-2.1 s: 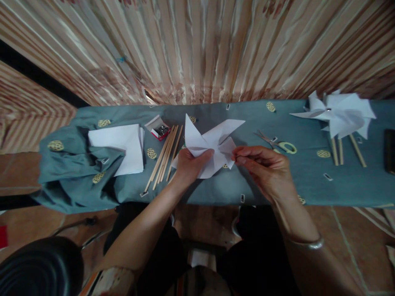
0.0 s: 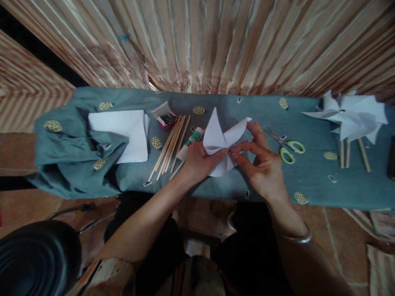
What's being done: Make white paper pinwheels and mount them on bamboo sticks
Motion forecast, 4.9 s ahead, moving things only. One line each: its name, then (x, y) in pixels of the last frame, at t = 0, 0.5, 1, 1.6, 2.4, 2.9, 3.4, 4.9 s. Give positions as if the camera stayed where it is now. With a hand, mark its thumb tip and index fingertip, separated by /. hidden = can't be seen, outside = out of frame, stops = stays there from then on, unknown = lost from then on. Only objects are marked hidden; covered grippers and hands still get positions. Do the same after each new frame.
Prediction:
right hand: (231, 153)/(231, 154) (232, 153)/(231, 153) (232, 154)/(231, 154) (231, 153)/(231, 154) (231, 152)/(232, 151) (231, 152)/(243, 130) (233, 153)/(241, 130) (231, 151)/(239, 134)

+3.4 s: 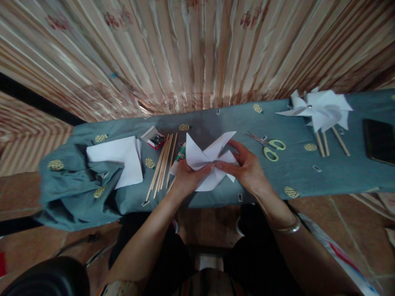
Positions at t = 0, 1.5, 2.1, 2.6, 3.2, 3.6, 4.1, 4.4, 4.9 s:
right hand: (215, 164)/(221, 141) (213, 162)/(220, 145) (213, 162)/(217, 152) (213, 164)/(217, 155) stops

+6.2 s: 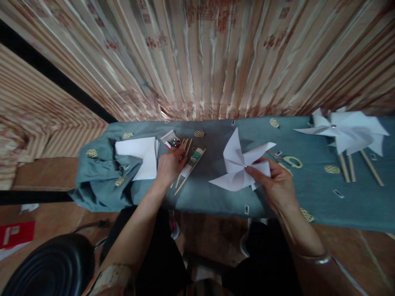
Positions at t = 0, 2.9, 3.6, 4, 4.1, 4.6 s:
white paper pinwheel: (243, 164) (261, 199) (245, 183) (221, 191) stops
metal thumbtack: (246, 169) hidden (248, 182) (223, 189) stops
bamboo stick: hidden (266, 184) (218, 218) (209, 243) (209, 244) (216, 240)
left hand: (184, 157)/(186, 154) (238, 186)/(242, 191) (238, 203)/(238, 203) (223, 220)/(222, 212) (223, 221)/(222, 212) (222, 224)/(223, 220)
right hand: (246, 168)/(252, 164) (272, 204)/(275, 187) (249, 183)/(250, 177) (223, 190)/(222, 184) stops

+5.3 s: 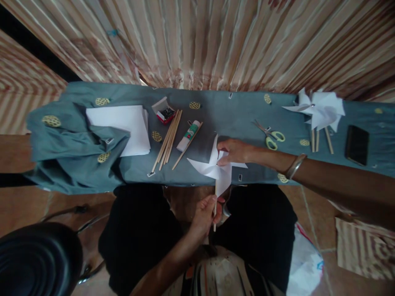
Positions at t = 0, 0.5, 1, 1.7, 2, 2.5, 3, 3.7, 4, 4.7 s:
left hand: (219, 194)/(223, 203) (218, 192)/(222, 204) (218, 191)/(223, 203) (222, 192)/(226, 197) (223, 193)/(227, 194) (225, 193)/(227, 194) (224, 192)/(226, 194) (223, 190)/(227, 197) stops
right hand: (220, 164)/(217, 160) (219, 165)/(216, 160) (219, 164)/(216, 160) (231, 179)/(221, 172) (231, 185)/(222, 181) (230, 183)/(226, 181) (225, 158)/(223, 143) (221, 159)/(220, 152) stops

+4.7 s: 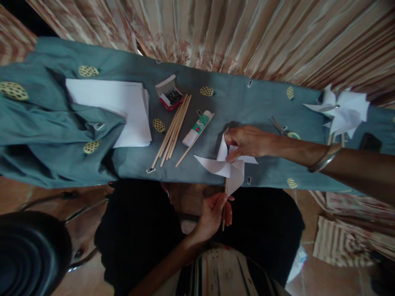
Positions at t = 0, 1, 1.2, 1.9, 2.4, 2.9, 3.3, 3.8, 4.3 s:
white paper pinwheel: (228, 162) (229, 161) (231, 162) (301, 84) (275, 94) (270, 93) (271, 99) (273, 100) (272, 92)
metal thumbtack: (227, 160) (229, 159) (232, 161) (303, 82) (272, 95) (268, 94) (271, 99) (273, 100) (271, 93)
bamboo stick: (225, 201) (224, 201) (224, 201) (269, 143) (249, 140) (244, 142) (243, 145) (244, 143) (243, 137)
left hand: (229, 192)/(233, 200) (233, 202)/(228, 200) (233, 205)/(225, 199) (282, 148)/(265, 146) (256, 144)/(247, 142) (253, 144)/(245, 141) (251, 147)/(244, 144) (251, 146)/(244, 144) (248, 142)/(243, 139)
right hand: (229, 159)/(230, 151) (231, 157)/(230, 148) (251, 156)/(247, 146) (317, 124)/(304, 121) (286, 125)/(280, 117) (266, 128)/(265, 123) (318, 112)/(308, 112) (301, 114)/(299, 109) (291, 118)/(285, 116)

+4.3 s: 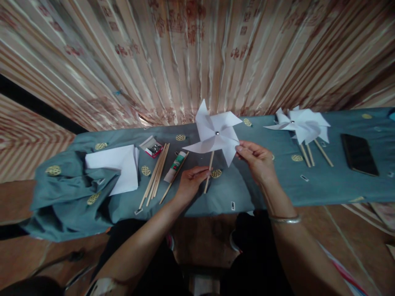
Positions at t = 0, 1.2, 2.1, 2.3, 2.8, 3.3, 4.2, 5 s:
right hand: (234, 148)/(236, 145) (250, 139)/(252, 141) (232, 152)/(235, 148) (229, 153)/(231, 151) (221, 159)/(224, 162) (213, 162)/(214, 164) (241, 146)/(243, 142) (230, 153)/(231, 156)

